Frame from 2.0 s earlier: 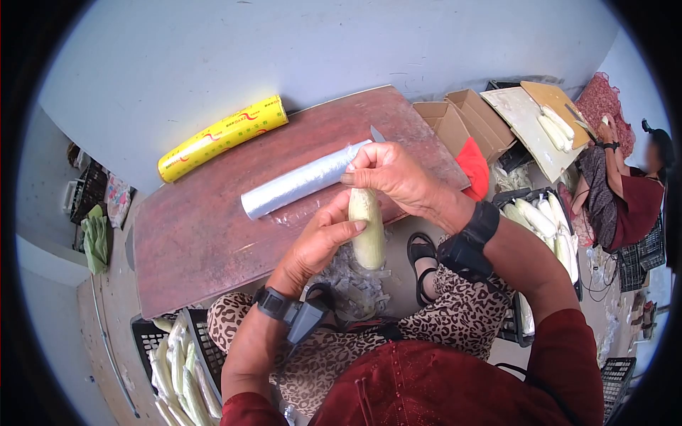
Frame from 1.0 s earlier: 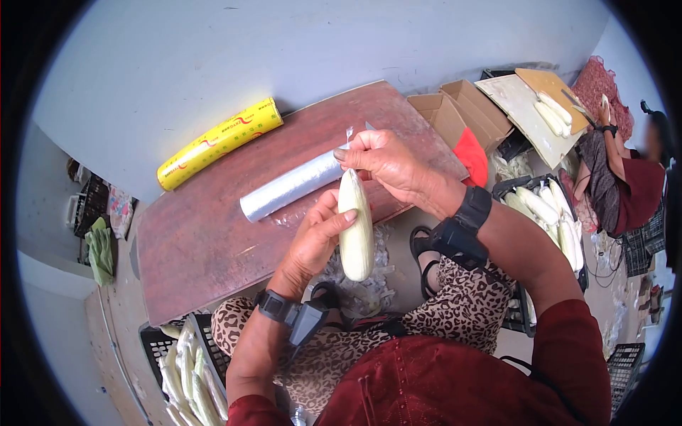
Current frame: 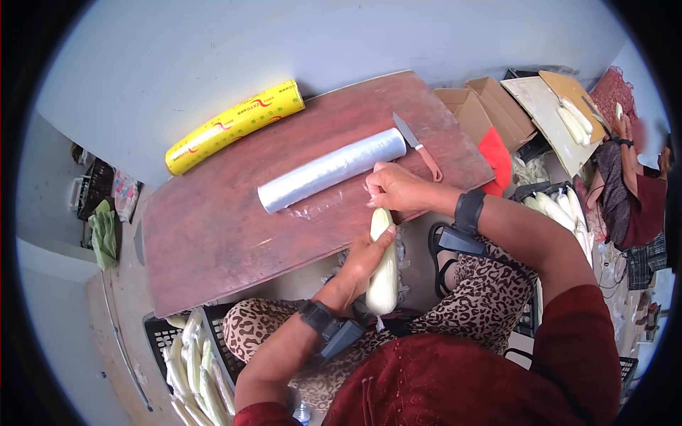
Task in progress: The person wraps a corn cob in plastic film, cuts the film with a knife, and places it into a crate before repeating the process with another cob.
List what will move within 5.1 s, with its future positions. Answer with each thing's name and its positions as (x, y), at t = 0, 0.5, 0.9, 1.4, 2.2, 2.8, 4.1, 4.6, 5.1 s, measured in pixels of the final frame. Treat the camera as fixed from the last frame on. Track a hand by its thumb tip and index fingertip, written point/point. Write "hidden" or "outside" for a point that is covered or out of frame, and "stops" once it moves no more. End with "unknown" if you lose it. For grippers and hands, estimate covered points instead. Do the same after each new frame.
film-wrapped corn cob: (384, 264) (380, 277) (379, 275) (377, 275) (369, 282) (363, 284) (358, 297) (350, 300) (345, 302)
knife with orange-red handle: (417, 146) (417, 146) (416, 142) (430, 152) (404, 201) (388, 230) (369, 228) (390, 237) (402, 224)
left hand: (393, 228)/(395, 240) (387, 236)/(393, 249) (386, 237)/(389, 246) (387, 241)/(388, 248) (378, 245)/(381, 253) (370, 247)/(377, 253) (374, 266)/(360, 230) (368, 270)/(359, 231) (364, 275)/(354, 234)
right hand: (371, 205)/(384, 196) (368, 212)/(376, 202) (411, 161)/(421, 153) (440, 177)/(443, 180) (417, 205)/(419, 205) (405, 231)/(408, 225) (396, 234)/(393, 224) (413, 243)/(417, 234) (421, 231)/(426, 221)

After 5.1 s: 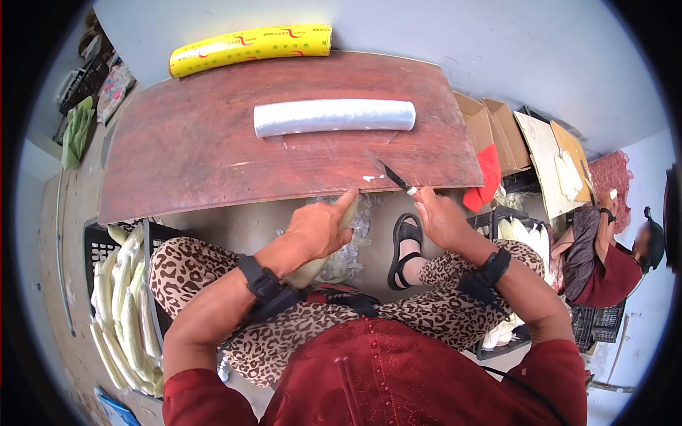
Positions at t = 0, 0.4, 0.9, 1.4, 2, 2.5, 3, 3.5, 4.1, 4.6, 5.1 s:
film-wrapped corn cob: (318, 258) (316, 192) (317, 165) (328, 139) (339, 105) (313, 85) (337, 84) (345, 71) (563, 257) (517, 333) (513, 330)
knife with orange-red handle: (407, 189) (408, 199) (405, 152) (423, 129) (446, 79) (363, 94) (345, 110) (384, 58) (563, 275) (533, 323) (544, 333)
left hand: (348, 233)/(350, 186) (334, 158)/(313, 144) (290, 121)/(297, 130) (296, 98)/(309, 99) (285, 45)/(321, 58) (305, 41)/(346, 45) (381, 140)/(331, 55) (367, 39)/(356, 46) (417, 108)/(411, 104) (405, 137)/(400, 136) (401, 140)/(395, 139)
right hand: (418, 207)/(425, 198) (415, 202)/(419, 198) (390, 215)/(392, 177) (404, 164)/(409, 167) (435, 127)/(432, 120) (384, 151)/(397, 106) (371, 165)/(394, 126) (396, 141)/(401, 104) (558, 273)/(573, 255) (525, 343)/(530, 326) (545, 336)/(550, 325)

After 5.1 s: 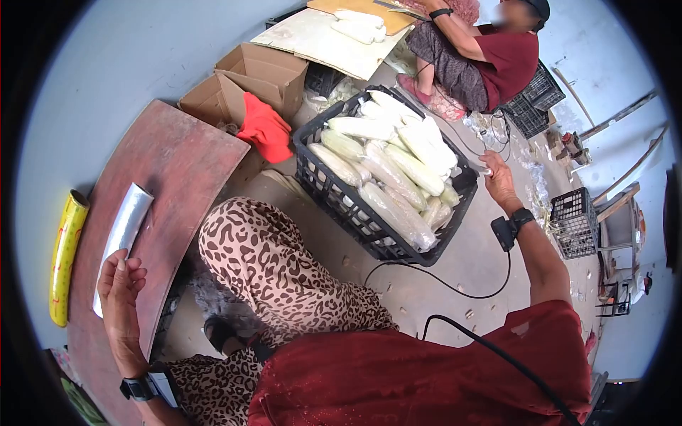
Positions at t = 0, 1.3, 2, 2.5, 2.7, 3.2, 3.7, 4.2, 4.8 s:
knife with orange-red handle: (482, 170) (457, 184) (419, 152) (116, 173) (124, 151) (67, 293) stops
pale husked corn cob: hidden hidden (340, 40) (340, 40) (340, 40) (340, 40) (341, 39) (341, 42) (212, 78)
left hand: (119, 259)/(126, 250) (136, 260)/(141, 254) (134, 267)/(138, 261) (183, 274)/(175, 256) (189, 272)/(179, 259) (195, 252)/(183, 248) (194, 250)/(182, 249) (192, 246)/(182, 247) (190, 252)/(184, 248)
right hand: (487, 170)/(480, 156) (451, 190)/(452, 197) (424, 164)/(427, 166) (266, 150)/(271, 140) (230, 154)/(229, 145) (234, 113)/(236, 92) (348, 49)/(365, 36) (350, 54)/(364, 44) (242, 80)/(241, 77)

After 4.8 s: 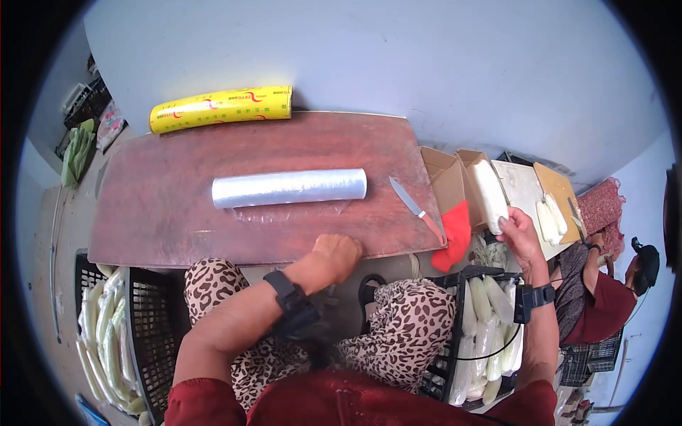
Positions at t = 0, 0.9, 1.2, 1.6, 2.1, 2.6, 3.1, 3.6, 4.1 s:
pale husked corn cob: (490, 196) (250, 268) (252, 240) (249, 234) (232, 242) (213, 244) (223, 251) (221, 238) (277, 230)
left hand: (352, 264)/(348, 255) (281, 266)/(295, 260) (260, 258)/(257, 232) (248, 246)/(249, 226) (231, 256)/(234, 233) (213, 258)/(218, 230) (219, 259)/(227, 242) (219, 251)/(221, 227) (276, 238)/(284, 215)
right hand: (500, 219)/(497, 212) (309, 249)/(296, 217) (360, 219)/(348, 207) (348, 212)/(343, 207) (352, 206)/(361, 208) (357, 215)/(359, 215) (371, 232)/(358, 222) (374, 240)/(358, 226) (372, 242)/(359, 230)

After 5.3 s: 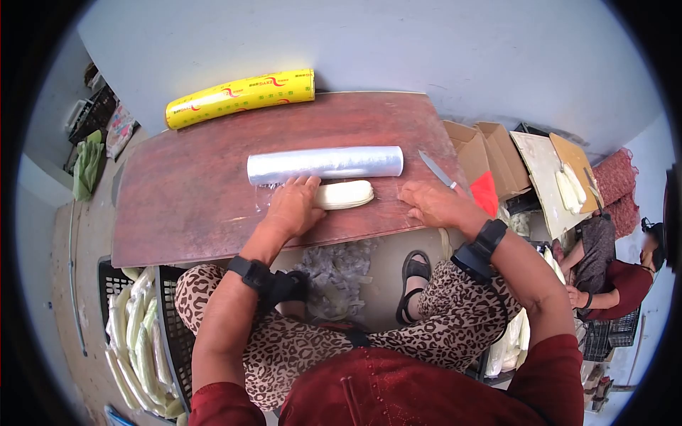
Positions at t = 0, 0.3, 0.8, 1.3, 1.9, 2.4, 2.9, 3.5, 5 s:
pale husked corn cob: (337, 195) (338, 193) (332, 189) (331, 185) (333, 184) (332, 183) (335, 182) (338, 181) (340, 173)
left hand: (320, 212)/(315, 185) (320, 209)/(310, 184) (285, 215)/(280, 203) (280, 210)/(279, 202) (291, 202)/(291, 200) (293, 195)/(291, 185) (318, 193)/(327, 181) (319, 191)/(328, 176) (325, 186)/(327, 172)
right hand: (414, 215)/(403, 197) (377, 199)/(372, 187) (359, 198)/(345, 178) (360, 193)/(345, 171) (359, 196)/(342, 172) (360, 192)/(343, 170) (384, 176)/(384, 167) (381, 190)/(382, 190) (361, 185)/(357, 168)

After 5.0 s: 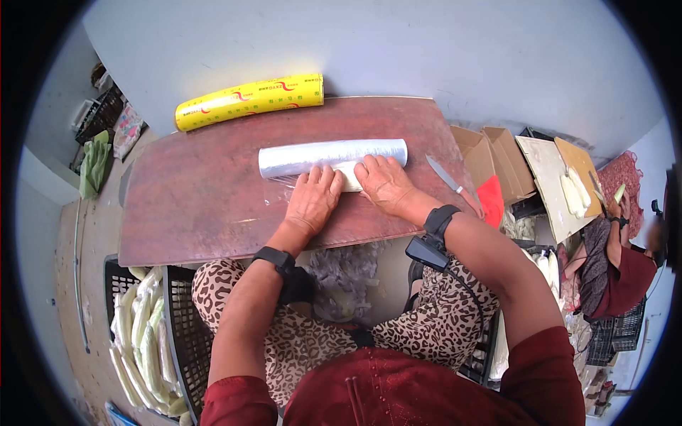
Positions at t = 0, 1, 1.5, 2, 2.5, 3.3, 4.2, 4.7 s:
pale husked corn cob: (347, 177) (348, 209) (345, 203) (343, 202) (338, 204) (347, 200) (343, 193) (335, 193)
clear plastic film roll: (332, 155) (331, 184) (327, 171) stops
left hand: (333, 190)/(335, 176) (332, 221)/(334, 208) (330, 215)/(333, 197) (328, 209)/(331, 195) (295, 208)/(291, 209) (337, 216)/(335, 194) (338, 197)/(332, 188) (316, 201)/(307, 199)
right hand: (367, 188)/(363, 172) (367, 220)/(364, 203) (358, 177)/(361, 160) (362, 219)/(357, 194) (360, 216)/(357, 195) (362, 210)/(357, 193) (360, 207)/(349, 188) (360, 207)/(344, 180)

